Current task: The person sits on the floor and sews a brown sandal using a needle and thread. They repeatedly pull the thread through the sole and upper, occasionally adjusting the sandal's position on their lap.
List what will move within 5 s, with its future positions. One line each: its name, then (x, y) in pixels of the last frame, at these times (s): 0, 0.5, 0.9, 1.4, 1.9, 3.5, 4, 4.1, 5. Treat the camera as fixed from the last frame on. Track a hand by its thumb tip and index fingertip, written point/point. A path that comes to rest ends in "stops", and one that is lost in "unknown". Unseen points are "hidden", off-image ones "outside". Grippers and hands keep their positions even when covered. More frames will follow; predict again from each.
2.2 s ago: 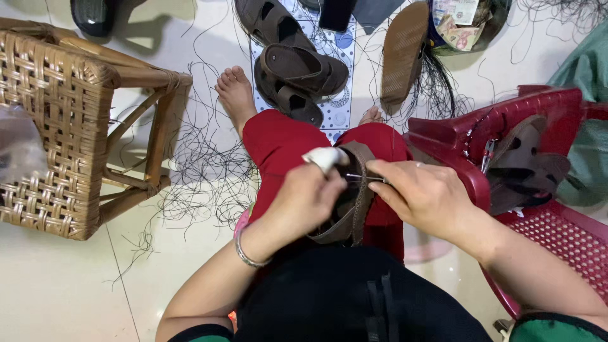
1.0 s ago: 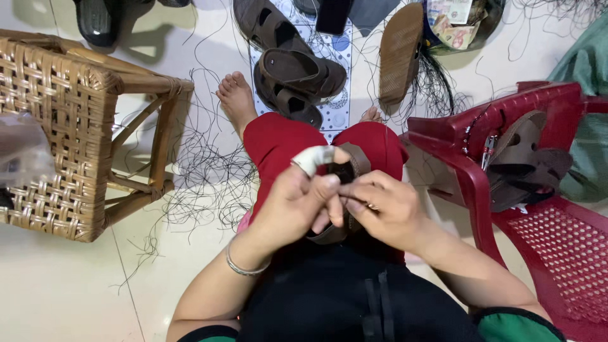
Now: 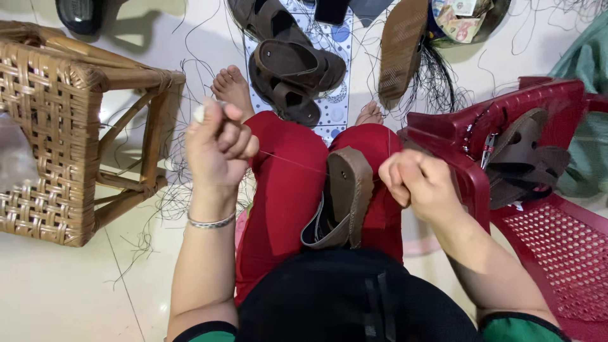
wooden-handled sewing awl: (410, 181) (437, 160) (409, 182) (389, 179) (396, 183) hidden (422, 199) (421, 188) (410, 179)
dark sewing thread: (299, 165) (296, 179) (308, 182) (266, 177) (345, 185) (375, 186) (374, 193) (300, 165) (299, 177)
left hand: (211, 102)/(236, 115) (183, 156)/(188, 164) (264, 149)/(264, 134) (356, 203)/(345, 149) (348, 195)/(351, 181) (300, 222)/(298, 230) (162, 103)/(204, 106) (191, 99)/(223, 109) (214, 147)/(207, 151)
right hand: (399, 157)/(402, 189) (425, 171)/(429, 117) (403, 195)/(372, 179) (361, 185)/(370, 174) (376, 189)/(372, 173) unknown

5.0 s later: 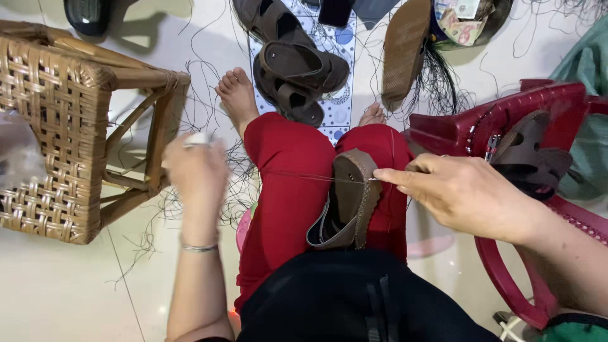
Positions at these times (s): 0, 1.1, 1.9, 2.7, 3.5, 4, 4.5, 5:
brown sandal: (348, 201) (355, 202) (359, 205) (351, 202) (351, 202) (351, 202) (355, 204) (375, 216)
wooden-handled sewing awl: (416, 177) (396, 175) (426, 172) (414, 203) (421, 189) (423, 170) (403, 186) (420, 249)
dark sewing thread: (304, 176) (276, 174) hidden (352, 198) (322, 158) (321, 165) (299, 154) (277, 223)
left hand: (220, 146)/(213, 150) (345, 179)/(335, 195) (359, 185)/(363, 155) (339, 188)/(334, 157) (250, 153)/(283, 139) (276, 128)/(289, 126) (183, 161)/(185, 167) (366, 241)/(357, 222)
right hand: (414, 190)/(381, 170) (383, 188)/(380, 164) (437, 194)/(395, 171) (381, 211)/(364, 195) (394, 192)/(382, 178) (419, 128)/(412, 159) (374, 189)/(377, 137) (388, 220)/(400, 205)

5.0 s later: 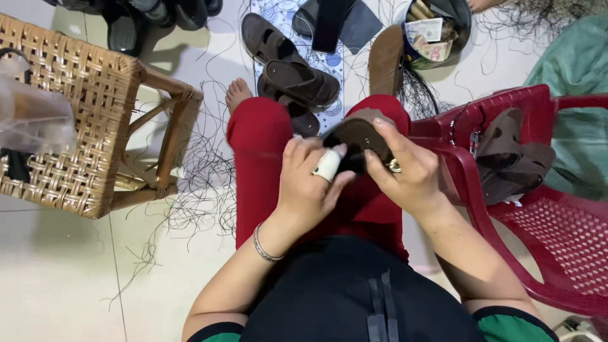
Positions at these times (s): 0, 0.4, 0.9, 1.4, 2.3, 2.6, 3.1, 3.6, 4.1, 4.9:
brown sandal: (355, 147) (342, 156) (341, 149) (344, 145) (348, 142) (344, 140) (343, 142) (351, 147) (348, 150) (341, 155)
wooden-handled sewing awl: (395, 166) (378, 161) (397, 152) (397, 150) (400, 149) (388, 144) (379, 144) (393, 147) (397, 154) (544, 91)
dark sewing thread: (271, 155) (304, 165) hidden hidden hidden hidden (274, 148) (279, 163) (366, 153) (377, 160)
left hand: (350, 174)/(339, 150) (175, 191)/(168, 190) (343, 165)/(323, 119) (356, 162)/(338, 120) (359, 159)/(339, 119) (354, 158)/(336, 118) (345, 165)/(342, 167) (350, 157)/(350, 136) (344, 152)/(346, 136) (313, 182)/(298, 191)
right hand: (367, 148)/(372, 121) (354, 154)/(358, 125) (390, 162)/(371, 145) (398, 162)/(368, 147) (409, 162)/(372, 144) (374, 153)/(365, 141) (364, 149)/(360, 137) (389, 156)/(380, 146) (382, 139)/(382, 160) (522, 82)/(519, 78)

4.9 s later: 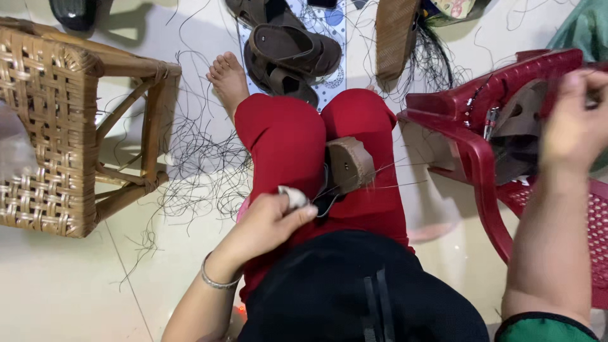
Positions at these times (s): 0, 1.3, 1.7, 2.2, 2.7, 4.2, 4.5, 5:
wooden-handled sewing awl: (591, 99) (421, 163) (407, 167) (397, 165) (394, 168) (421, 195) (423, 184) (401, 187)
dark sewing thread: (385, 181) (297, 175) (331, 177) (265, 171) (274, 171) (375, 186) (370, 186) (342, 186)
left hand: (313, 209)/(297, 217) (152, 155)/(155, 171) (318, 168)/(292, 135) (365, 185)/(341, 135) (351, 200)/(346, 198) (338, 171)/(340, 155) (337, 167)/(338, 154) (333, 184)/(339, 175)
right hand: (565, 84)/(562, 79) (415, 174)/(396, 134) (402, 184)/(371, 166) (381, 174)/(375, 154) (377, 177)/(367, 155) (412, 173)/(404, 188) (388, 179)/(386, 187) (370, 192)/(352, 190)

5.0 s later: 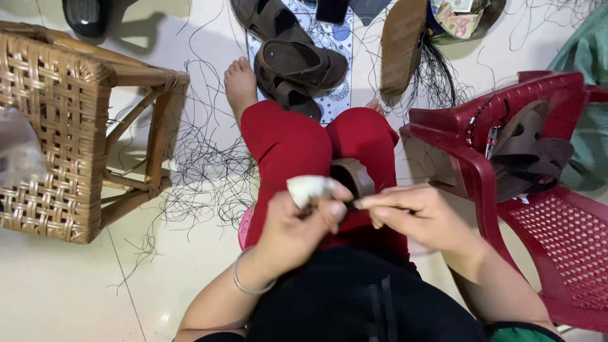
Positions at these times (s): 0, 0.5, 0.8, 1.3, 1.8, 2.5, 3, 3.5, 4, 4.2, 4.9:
wooden-handled sewing awl: (407, 209) (557, 120) (421, 180) (400, 191) (443, 150) (410, 180) (396, 182) (393, 186) (408, 184) (421, 193) (421, 193)
dark sewing thread: (350, 205) (388, 195) (357, 190) (303, 182) (296, 185) (272, 178) (272, 178) (299, 183) (349, 186) (324, 186) (324, 186)
left hand: (341, 204)/(347, 194) (311, 214)/(305, 214) (313, 206)/(338, 199) (216, 144)/(249, 152) (229, 180)/(240, 180) (371, 207)/(347, 156) (371, 202)/(347, 155) (367, 229)/(364, 224) (343, 182)/(346, 160) (258, 104)/(258, 90) (279, 59)/(269, 55)
right hand: (376, 212)/(359, 209) (540, 107)/(531, 101) (403, 170)/(398, 147) (399, 156)/(392, 186) (434, 166)/(429, 120) (407, 209)/(380, 183) (387, 185)/(381, 180) (385, 193)/(373, 173) (392, 198)/(383, 179) (469, 160)/(449, 150) (384, 163)/(383, 182)

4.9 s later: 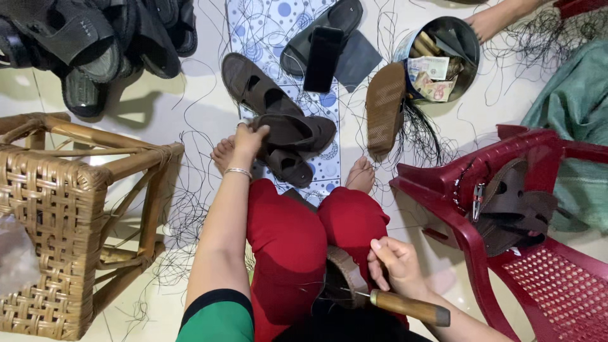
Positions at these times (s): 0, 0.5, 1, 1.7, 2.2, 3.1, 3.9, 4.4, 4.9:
brown sandal: (293, 133) (276, 171) (316, 210) (306, 212) (298, 209) (309, 206) (335, 201) (353, 226) (350, 137)
left hand: (268, 127)/(259, 122) (267, 231)/(236, 186) (325, 291)/(283, 257) (278, 269)/(262, 233) (282, 270)/(260, 233) (305, 279)/(273, 245) (264, 282)/(252, 244) (266, 277)/(264, 243) (276, 242)/(259, 210)

